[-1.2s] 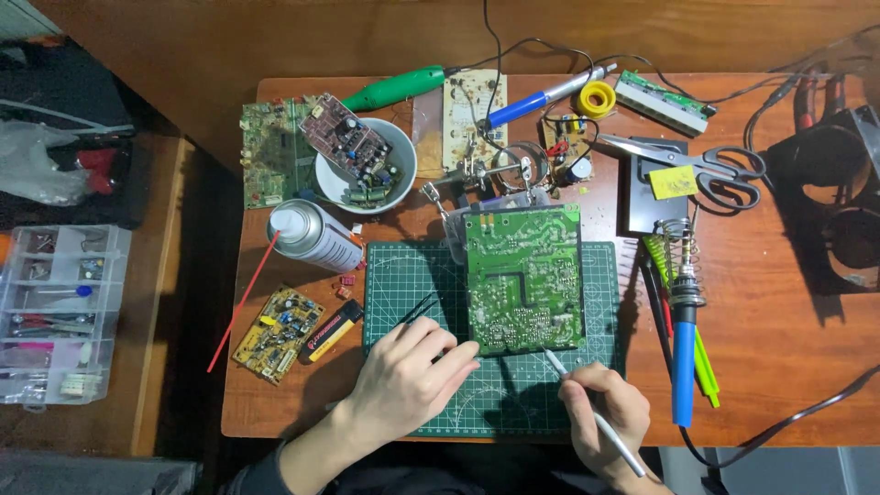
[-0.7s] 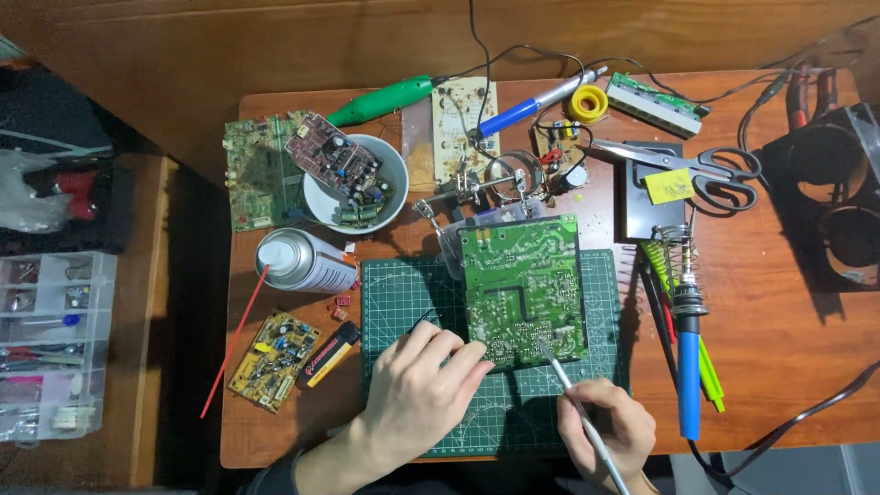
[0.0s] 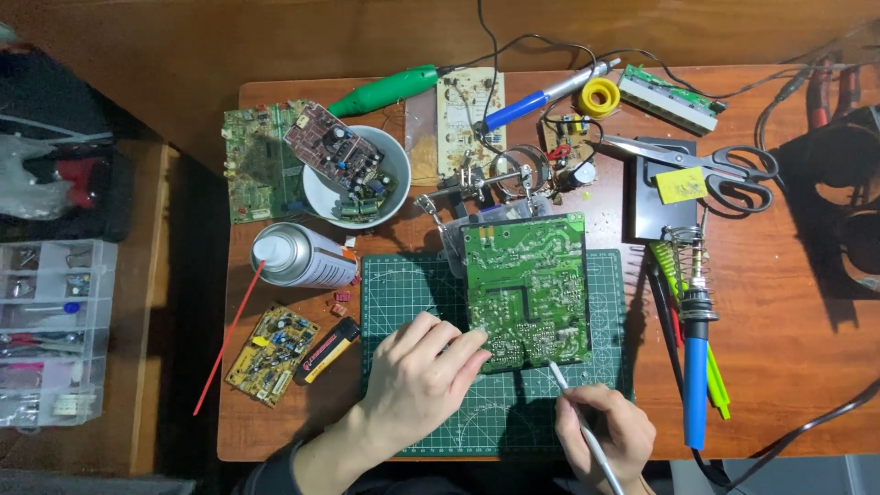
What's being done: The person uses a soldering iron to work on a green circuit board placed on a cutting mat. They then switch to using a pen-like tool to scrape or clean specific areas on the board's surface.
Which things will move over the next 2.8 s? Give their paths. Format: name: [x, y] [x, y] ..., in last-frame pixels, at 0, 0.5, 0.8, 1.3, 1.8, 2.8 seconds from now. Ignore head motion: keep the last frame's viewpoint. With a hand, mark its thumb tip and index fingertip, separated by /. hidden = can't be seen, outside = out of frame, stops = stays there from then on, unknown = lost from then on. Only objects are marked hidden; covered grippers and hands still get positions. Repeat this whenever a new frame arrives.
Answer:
silver pen-like craft knife: [587, 430] [585, 430] [582, 431] [561, 432] [523, 453] [463, 378]
blue-handled soldering iron with black collar: [696, 360] [696, 360] [696, 360] [696, 360] [696, 360] [702, 384]
left hand: [486, 350]/[480, 340] [483, 349]/[481, 337] [485, 345]/[482, 334] [520, 409]/[528, 401] [519, 425]/[525, 404] [497, 369]/[487, 369]
right hand: [561, 396]/[565, 395] [561, 398]/[563, 394] [557, 401]/[560, 400] [550, 418]/[562, 432] [508, 467]/[548, 421] [674, 377]/[701, 339]

